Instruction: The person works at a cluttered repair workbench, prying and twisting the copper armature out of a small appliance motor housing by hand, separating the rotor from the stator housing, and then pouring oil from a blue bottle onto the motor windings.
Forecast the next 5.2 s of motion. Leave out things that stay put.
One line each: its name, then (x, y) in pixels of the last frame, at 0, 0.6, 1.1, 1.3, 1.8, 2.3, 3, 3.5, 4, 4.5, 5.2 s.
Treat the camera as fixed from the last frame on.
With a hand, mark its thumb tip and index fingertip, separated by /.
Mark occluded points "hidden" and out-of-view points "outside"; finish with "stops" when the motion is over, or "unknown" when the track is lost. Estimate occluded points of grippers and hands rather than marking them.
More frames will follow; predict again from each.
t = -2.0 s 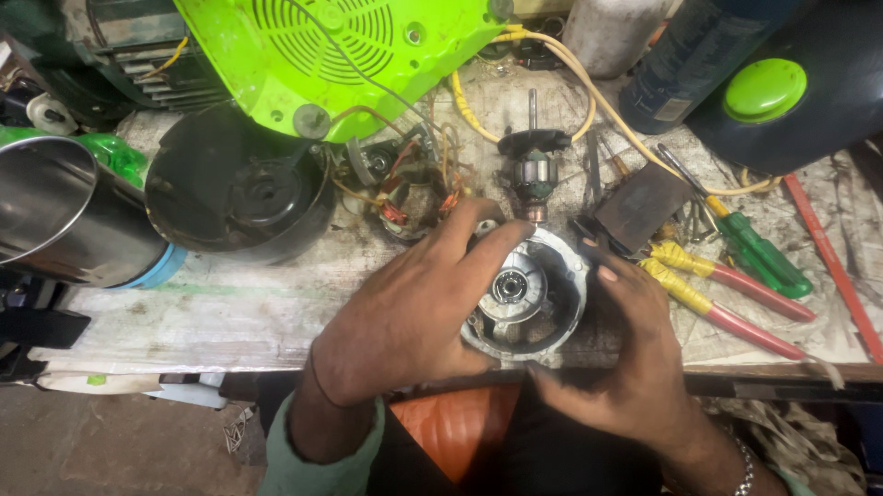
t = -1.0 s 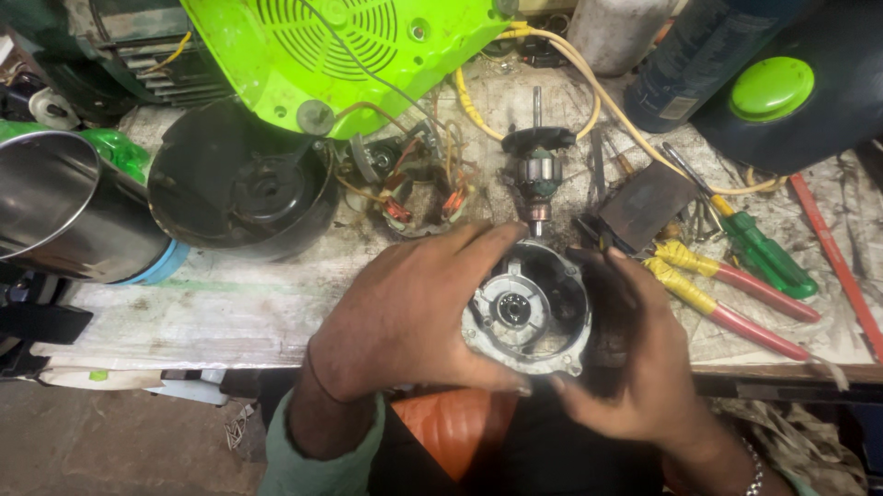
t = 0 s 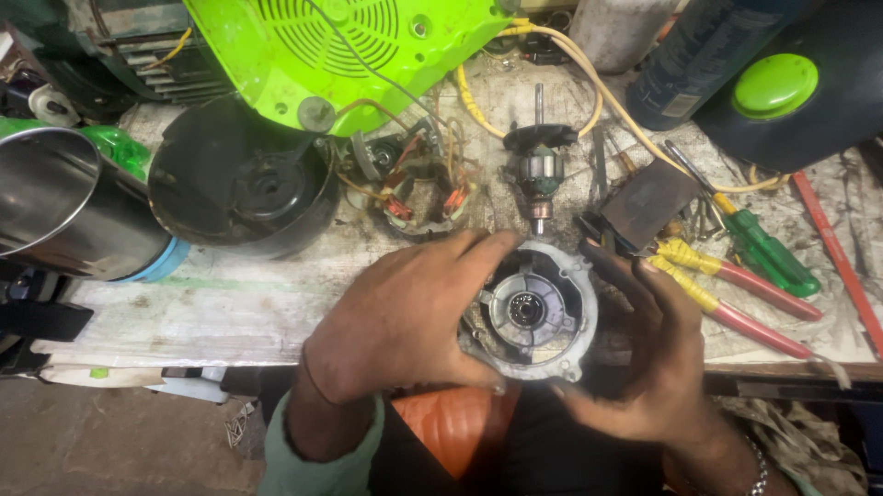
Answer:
round metal motor housing: (533, 309) (515, 299) (512, 293) (513, 292) (513, 293) (511, 293) (512, 293) (544, 286) (681, 165) (643, 170) (643, 170)
wired motor stator with bearing bracket: (414, 182) (414, 182) (414, 182) (414, 182) (421, 182) (421, 183) (425, 183) (423, 186) (431, 185) stops
left hand: (504, 389)/(506, 228) (502, 365)/(500, 217) (410, 243)/(383, 151) (363, 185)/(347, 107) (372, 196)/(356, 118) (370, 191)/(365, 123) (369, 206)/(375, 131) (368, 202)/(376, 140) (377, 209)/(384, 146) (403, 208)/(393, 135) (399, 201)/(398, 141)
right hand: (554, 387)/(643, 263) (543, 369)/(618, 254) (546, 361)/(618, 247) (546, 360)/(618, 246) (542, 362)/(615, 251) (543, 363)/(616, 251) (543, 361)/(616, 240) (568, 355)/(633, 238) (666, 218)/(788, 123) (594, 232)/(671, 133) (485, 241)/(469, 219)

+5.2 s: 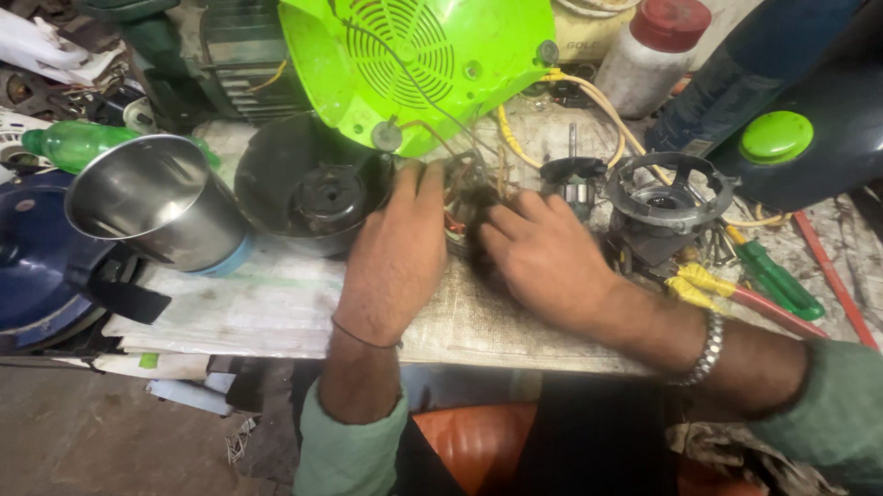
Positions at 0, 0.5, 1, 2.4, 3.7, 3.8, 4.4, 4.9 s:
wired motor stator with bearing bracket: (468, 204) (504, 260) (510, 278) (506, 276) (513, 281) (514, 281) (514, 276) (513, 272)
left hand: (435, 219)/(438, 166) (462, 317)/(456, 199) (480, 325)/(486, 211) (482, 342)/(480, 203) (479, 352)/(515, 208) (476, 353)/(512, 213) (468, 342)/(502, 202) (473, 337)/(495, 198)
right hand: (509, 261)/(495, 240) (578, 320)/(557, 293) (586, 331)/(554, 303) (563, 260)/(533, 219) (526, 208)/(546, 208) (528, 207)/(546, 211) (741, 124)/(762, 115) (703, 95)/(727, 77)

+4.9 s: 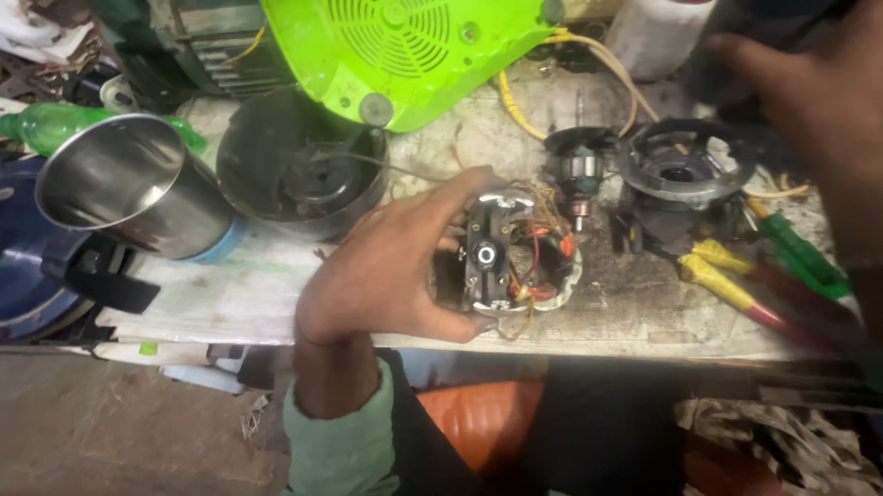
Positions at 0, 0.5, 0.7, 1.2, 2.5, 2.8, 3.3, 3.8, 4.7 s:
wired motor stator with bearing bracket: (516, 252) (516, 255) (514, 258) (514, 263) stops
blue oil bottle: (756, 39) (596, 139) (587, 159) (604, 165) (609, 167) (615, 169) (617, 177) (611, 174) (619, 166)
left hand: (475, 320)/(496, 174) (480, 311)/(483, 172) (476, 310)/(478, 172) (471, 315)/(473, 171) (464, 319)/(474, 179) (468, 314)/(474, 185) (456, 319)/(465, 185) (464, 318)/(470, 186) (468, 316)/(472, 184)
right hand: (725, 54)/(752, 33) (624, 205)/(589, 91) (612, 216)/(565, 111) (631, 229)/(567, 145) (646, 234)/(574, 151) (652, 242)/(583, 157) (642, 249)/(578, 169) (646, 242)/(569, 168) (653, 248)/(585, 166)

